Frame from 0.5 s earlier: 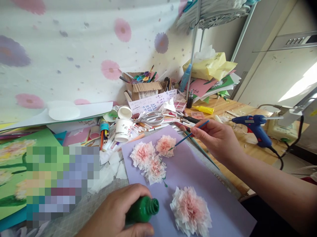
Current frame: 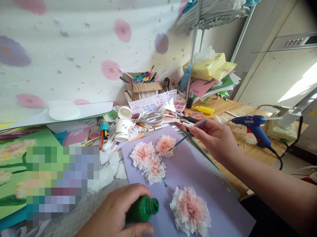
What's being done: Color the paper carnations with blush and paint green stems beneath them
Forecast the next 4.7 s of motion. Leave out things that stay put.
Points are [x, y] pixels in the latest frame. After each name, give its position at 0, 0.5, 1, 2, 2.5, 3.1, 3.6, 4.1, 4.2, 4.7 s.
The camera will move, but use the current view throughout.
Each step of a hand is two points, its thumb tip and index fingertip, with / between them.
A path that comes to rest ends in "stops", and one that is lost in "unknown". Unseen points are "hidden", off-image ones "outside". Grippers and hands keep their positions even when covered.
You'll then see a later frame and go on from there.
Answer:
thin blue paintbrush: [187, 136] [192, 134] [187, 137] [188, 136] [186, 135] [188, 135] [186, 135] [180, 134] stops
right hand: [188, 129]/[192, 134] [196, 123]/[198, 129] [192, 129]/[196, 132] [192, 127]/[197, 131] [191, 127]/[196, 129] [192, 127]/[198, 128] [190, 126]/[194, 130] [184, 126]/[188, 129] stops

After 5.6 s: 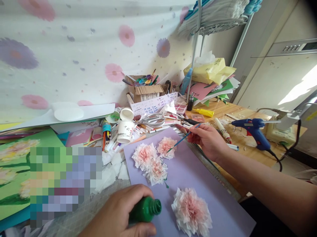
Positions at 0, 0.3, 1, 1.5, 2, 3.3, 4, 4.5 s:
green paint bottle: [145, 209] [145, 207] [141, 197] [142, 200] [143, 200] [147, 203] stops
thin blue paintbrush: [183, 138] [183, 138] [186, 160] [186, 171] [184, 161] [176, 136] [173, 139] [176, 136]
left hand: [159, 231]/[151, 211] [160, 223]/[152, 209] [154, 206]/[147, 195] [157, 210]/[148, 198] [155, 211]/[149, 200] [156, 217]/[152, 204] [156, 220]/[152, 206] [154, 219]/[152, 206]
right hand: [186, 129]/[191, 132] [191, 126]/[193, 131] [194, 148]/[194, 153] [190, 164]/[191, 168] [192, 142]/[194, 148] [178, 130]/[180, 134] [175, 132]/[177, 137] [178, 129]/[180, 133]

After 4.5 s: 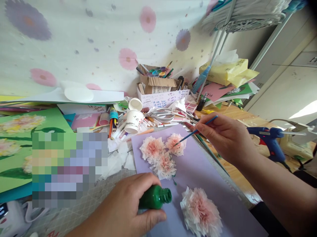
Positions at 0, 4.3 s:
thin blue paintbrush: [194, 132] [203, 135]
right hand: [197, 125]/[198, 130] [208, 127]/[210, 131]

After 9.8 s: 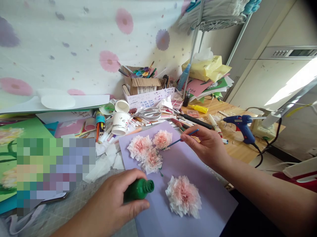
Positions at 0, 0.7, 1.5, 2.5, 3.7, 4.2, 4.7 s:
right hand: [182, 136]/[184, 140] [181, 136]/[184, 141] [183, 136]/[184, 141] [187, 133]/[190, 139] stops

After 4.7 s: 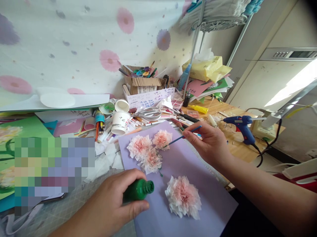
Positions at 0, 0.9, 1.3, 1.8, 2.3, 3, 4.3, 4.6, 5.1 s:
thin blue paintbrush: [182, 136] [184, 137] [190, 134] [186, 136] [186, 135] [183, 136] [184, 136] [187, 134] [188, 134]
right hand: [185, 132]/[189, 139] [186, 133]/[190, 139] [192, 128]/[196, 134] [188, 130]/[193, 138] [190, 130]/[194, 137] [185, 131]/[189, 137] [186, 131]/[191, 137] [189, 129]/[193, 136] [191, 129]/[194, 134]

